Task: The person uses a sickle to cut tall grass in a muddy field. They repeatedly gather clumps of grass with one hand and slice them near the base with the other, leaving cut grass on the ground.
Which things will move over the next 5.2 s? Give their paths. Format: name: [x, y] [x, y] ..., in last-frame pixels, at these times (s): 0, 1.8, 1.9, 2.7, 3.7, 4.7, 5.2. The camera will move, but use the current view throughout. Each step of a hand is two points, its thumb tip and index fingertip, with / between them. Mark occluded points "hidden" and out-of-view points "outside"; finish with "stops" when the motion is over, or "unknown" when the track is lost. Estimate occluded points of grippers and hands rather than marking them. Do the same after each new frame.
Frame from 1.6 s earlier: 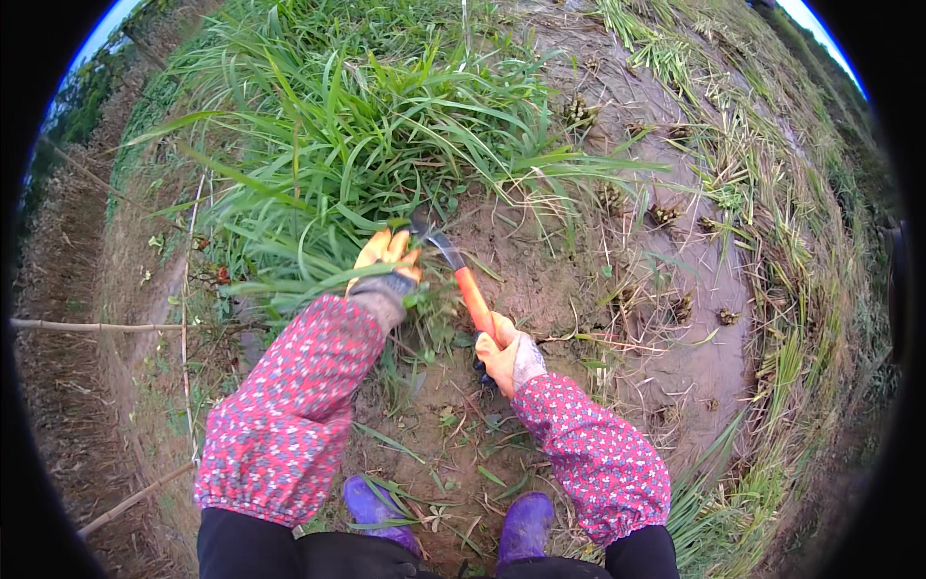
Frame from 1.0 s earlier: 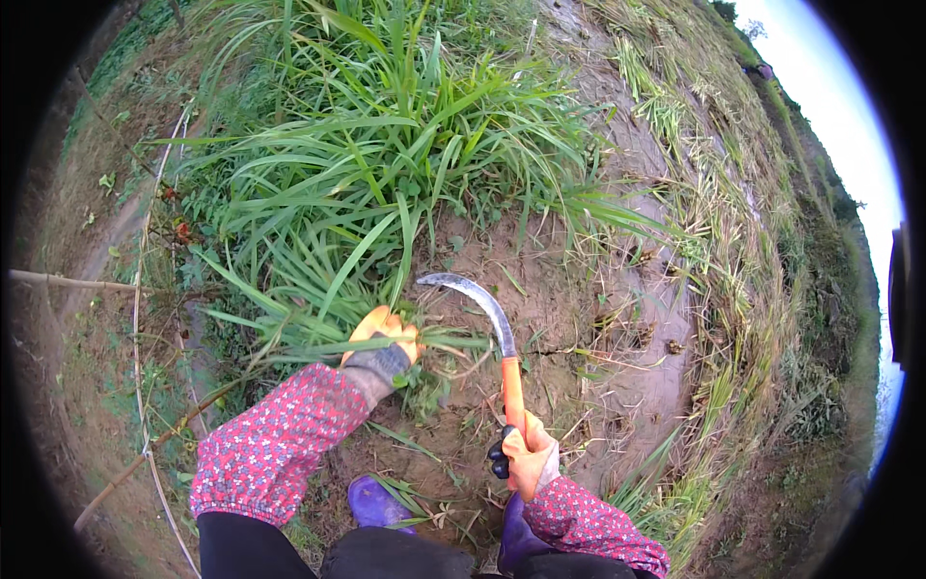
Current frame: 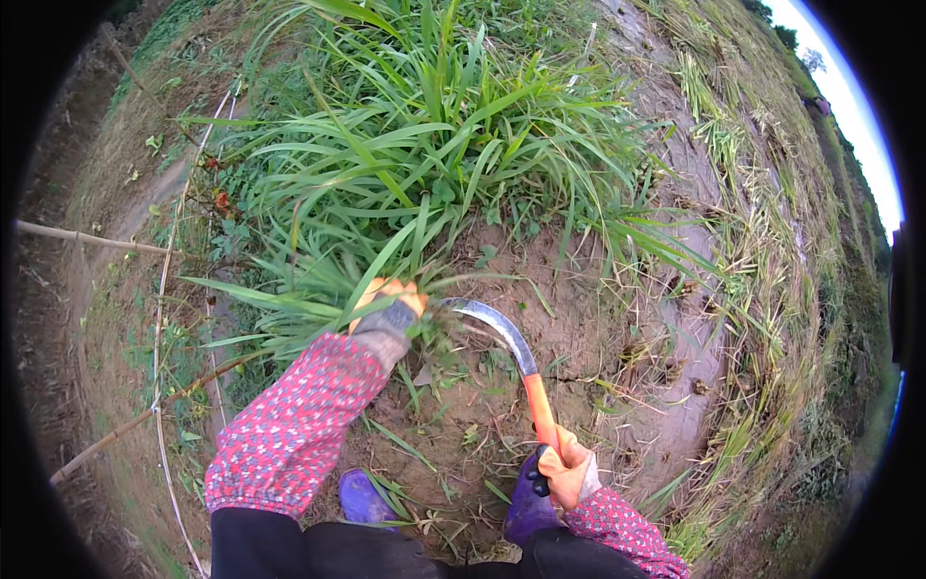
sickle with orange handle: [531, 375] [519, 381] [520, 381] [654, 330] [582, 293] [575, 335] [574, 325]
bunch of long green grass: [354, 304] [724, 408] [715, 418] [658, 394] stops
small handful of grass and weeds: hidden hidden hidden hidden hidden [501, 216] [522, 197]
left hand: [387, 287]/[384, 298] [702, 419]/[703, 405] [695, 422]/[689, 405] [526, 285]/[519, 265] [592, 239]/[595, 224] [514, 236]/[514, 235] [534, 222]/[535, 219]
right hand: [534, 445]/[538, 420] [522, 469]/[518, 448] [524, 467]/[520, 446] [652, 396]/[662, 371] [548, 324]/[559, 313] [542, 363]/[554, 352] [540, 352]/[553, 342]

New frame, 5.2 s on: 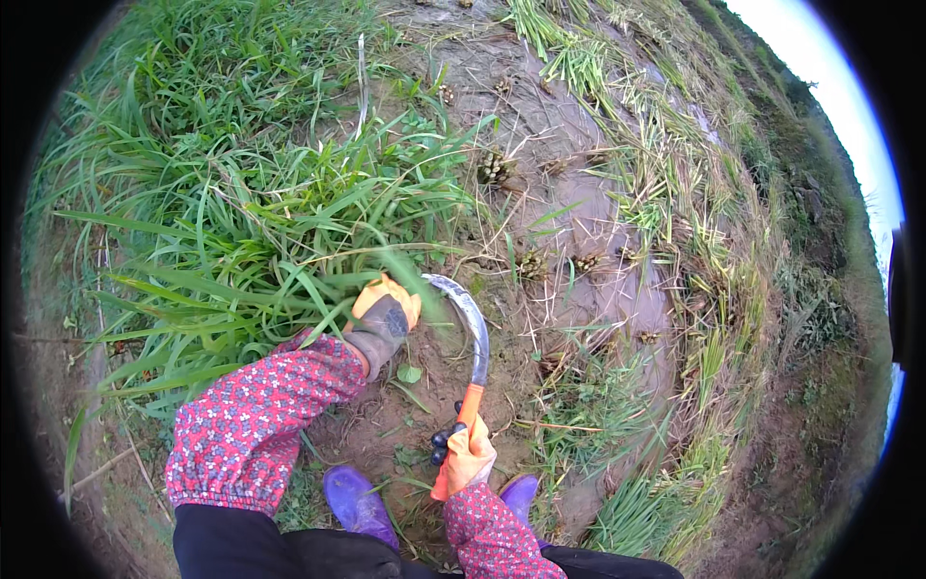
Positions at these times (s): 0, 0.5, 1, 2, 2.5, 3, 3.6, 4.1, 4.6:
sickle with orange handle: [476, 385] [456, 397] [447, 336] [451, 254] [452, 292] [414, 245] [503, 313] [436, 279] [472, 324]
small handful of grass and weeds: [373, 287] [268, 249] [370, 236] [385, 173] [325, 199] [334, 178] [335, 241] [360, 216] [370, 374]
left hand: [396, 306]/[396, 302] [297, 252]/[294, 245] [401, 262]/[390, 262] [409, 191]/[407, 186] [332, 213]/[342, 201] [343, 190]/[346, 190] [325, 244]/[329, 234] [370, 225]/[372, 224] [347, 369]/[351, 369]
right hand: [451, 427]/[463, 407] [440, 445]/[454, 419] [432, 391]/[445, 364] [422, 325]/[447, 300] [432, 369]/[451, 345] [416, 325]/[434, 297] [469, 385]/[491, 362] [430, 360]/[450, 334] [459, 407]/[475, 377]

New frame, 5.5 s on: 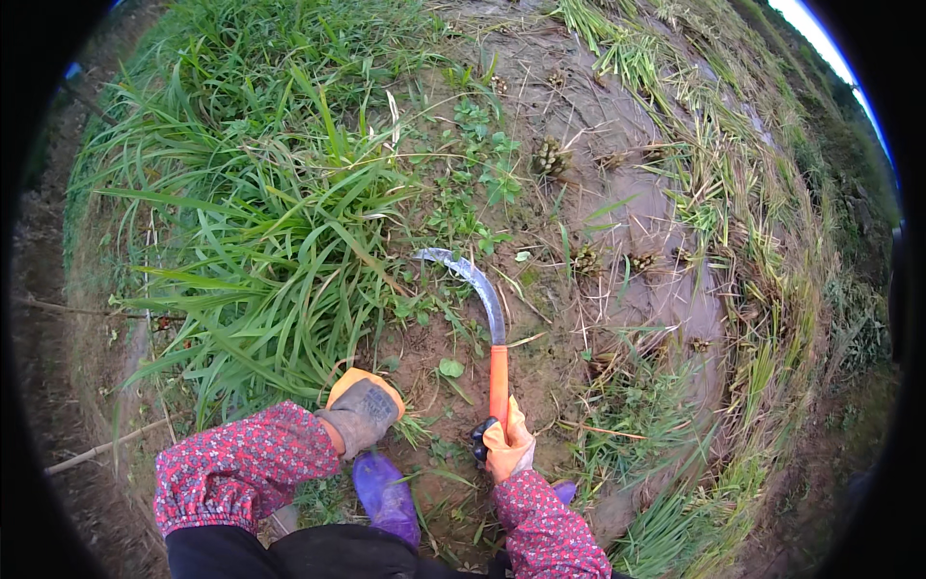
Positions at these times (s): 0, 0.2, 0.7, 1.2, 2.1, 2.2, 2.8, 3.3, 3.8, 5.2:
sickle with orange handle: [499, 346] [479, 331] [437, 330] [455, 341] [435, 330] [439, 324] [443, 326] [433, 360] [437, 326] [367, 344]
small handful of grass and weeds: [398, 417] [400, 381] [381, 302] [370, 323] [366, 307] [380, 309] [358, 386] [363, 347] [343, 386] [337, 371]
left hand: [365, 408]/[369, 408] [383, 356]/[386, 348] [371, 288]/[371, 289] [355, 313]/[361, 305] [344, 294]/[345, 301] [346, 296]/[346, 303] [335, 369]/[335, 367] [332, 331]/[333, 333] [317, 371]/[317, 372] [314, 354]/[315, 342]
right hand: [484, 424]/[503, 397] [474, 414]/[494, 385] [457, 409]/[471, 378] [474, 421]/[489, 388] [466, 404]/[473, 372] [464, 401]/[473, 368] [470, 413]/[481, 374] [467, 433]/[477, 394] [464, 416]/[478, 375] [416, 418]/[422, 382]

